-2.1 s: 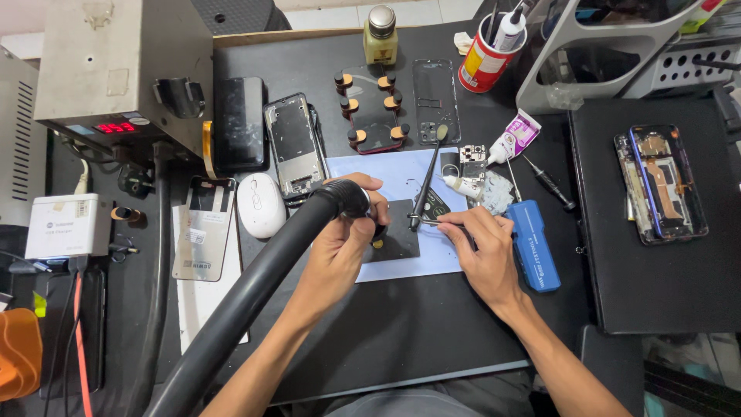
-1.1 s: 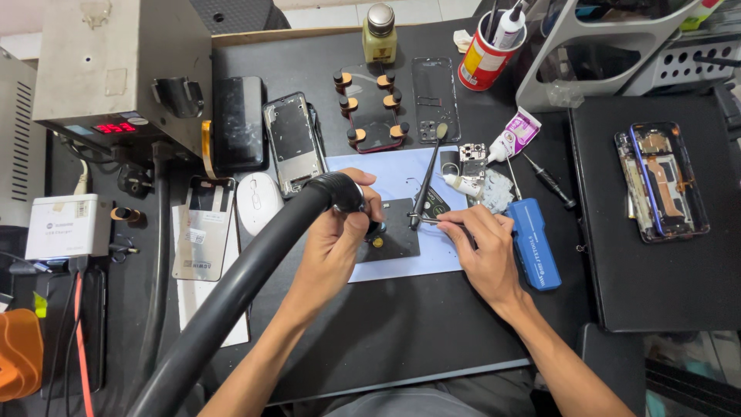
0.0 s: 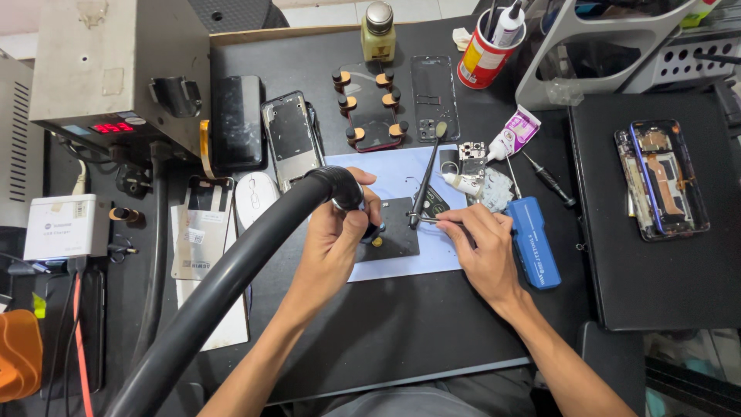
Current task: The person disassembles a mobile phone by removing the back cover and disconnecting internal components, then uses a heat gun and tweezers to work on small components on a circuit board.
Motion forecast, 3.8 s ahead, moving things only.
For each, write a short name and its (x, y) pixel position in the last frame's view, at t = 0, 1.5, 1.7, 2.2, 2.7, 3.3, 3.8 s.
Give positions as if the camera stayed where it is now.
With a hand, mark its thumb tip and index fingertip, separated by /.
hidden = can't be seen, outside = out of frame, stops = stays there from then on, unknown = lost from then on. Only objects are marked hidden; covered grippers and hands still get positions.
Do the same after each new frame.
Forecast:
black hot air gun with hose: (352, 198) (341, 192) (352, 197) (347, 198) (339, 189) (340, 192) (350, 196)
left hand: (363, 210)/(371, 183) (351, 199)/(358, 173) (362, 206)/(369, 180) (355, 211)/(361, 176) (346, 202)/(347, 167) (349, 202)/(357, 171) (359, 205)/(367, 179)

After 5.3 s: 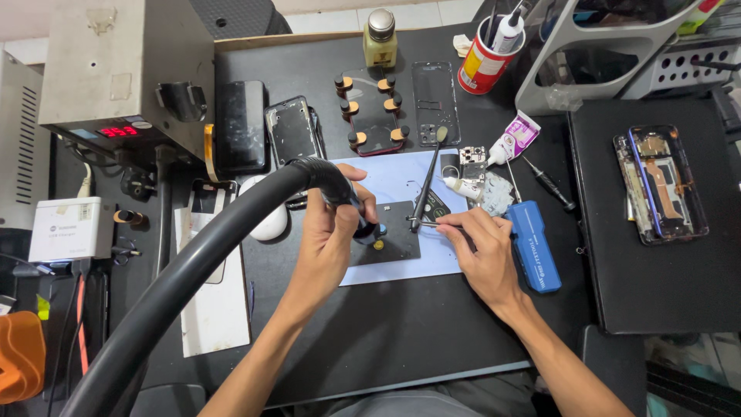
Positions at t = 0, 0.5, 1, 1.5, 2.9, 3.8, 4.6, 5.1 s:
left hand: (351, 209)/(361, 177) (354, 209)/(359, 176) (351, 210)/(357, 176) (349, 207)/(354, 175) (356, 209)/(364, 180) (352, 202)/(363, 179) (360, 202)/(371, 184) (363, 206)/(374, 186)

